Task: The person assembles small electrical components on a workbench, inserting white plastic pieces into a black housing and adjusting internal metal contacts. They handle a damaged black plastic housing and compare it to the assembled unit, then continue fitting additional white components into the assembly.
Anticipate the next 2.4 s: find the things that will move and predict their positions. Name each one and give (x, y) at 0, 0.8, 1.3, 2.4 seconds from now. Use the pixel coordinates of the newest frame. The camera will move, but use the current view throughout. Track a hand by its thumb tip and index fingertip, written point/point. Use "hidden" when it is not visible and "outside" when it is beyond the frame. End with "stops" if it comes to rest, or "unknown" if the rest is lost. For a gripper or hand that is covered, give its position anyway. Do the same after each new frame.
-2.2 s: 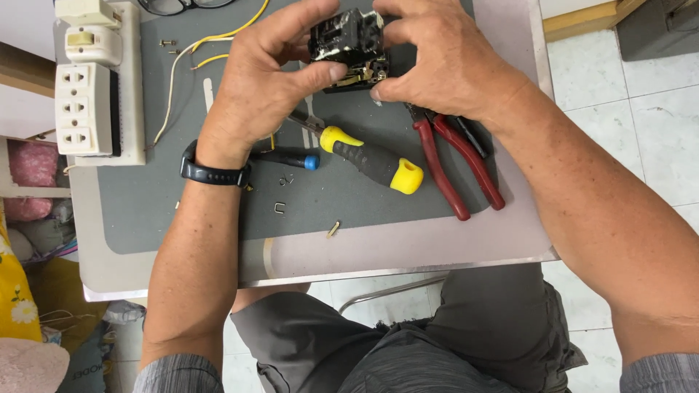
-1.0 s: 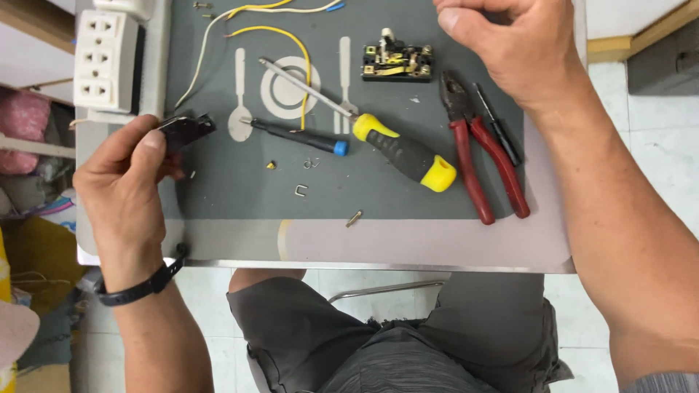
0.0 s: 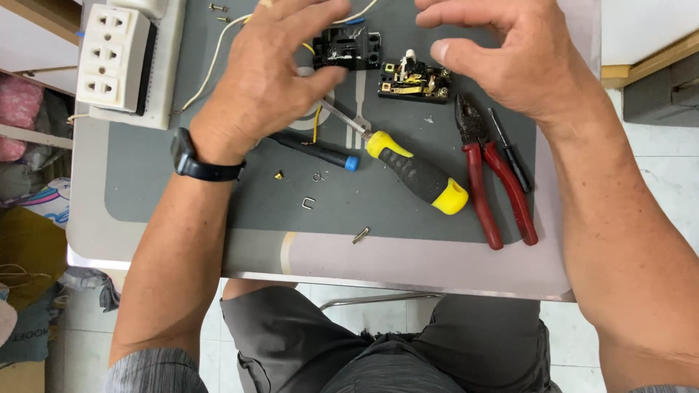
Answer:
left hand: (336, 68)/(344, 6) (419, 53)/(417, 61) (408, 51)/(405, 66) (388, 83)/(391, 52)
right hand: (440, 46)/(423, 22) (444, 96)/(439, 59) (441, 103)/(436, 60) (444, 89)/(434, 52)

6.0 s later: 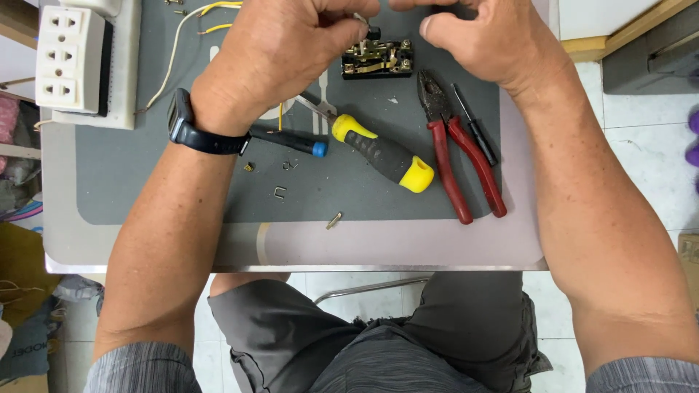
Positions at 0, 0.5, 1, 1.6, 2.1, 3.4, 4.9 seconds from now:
black and brass switch mechanism with white lever: (370, 39) (346, 75) (288, 163) (310, 314) (295, 265) (318, 276) (346, 239)

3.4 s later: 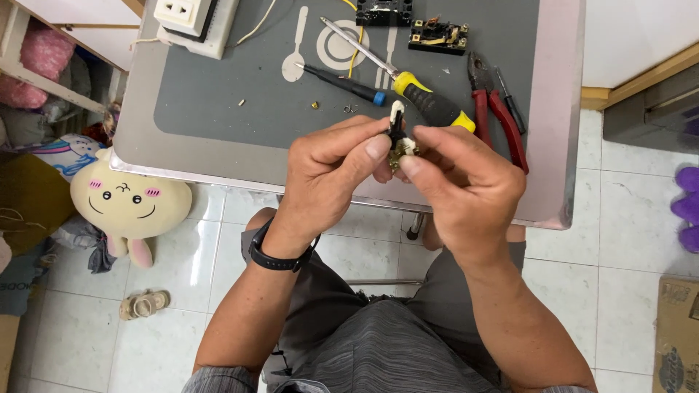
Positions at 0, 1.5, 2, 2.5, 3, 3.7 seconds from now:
black and brass switch mechanism with white lever: (399, 136) (410, 136) (436, 127) (450, 134) (448, 152) (450, 144)
left hand: (381, 144)/(399, 123) (402, 117)/(409, 123) (325, 121)/(333, 116) (262, 151)/(267, 147) (439, 183)/(464, 118) (435, 176)/(448, 120)
right hand: (406, 156)/(418, 131) (416, 157)/(420, 127) (436, 146)/(439, 124) (449, 148)/(452, 129) (455, 169)/(453, 149) (451, 160)/(453, 137)

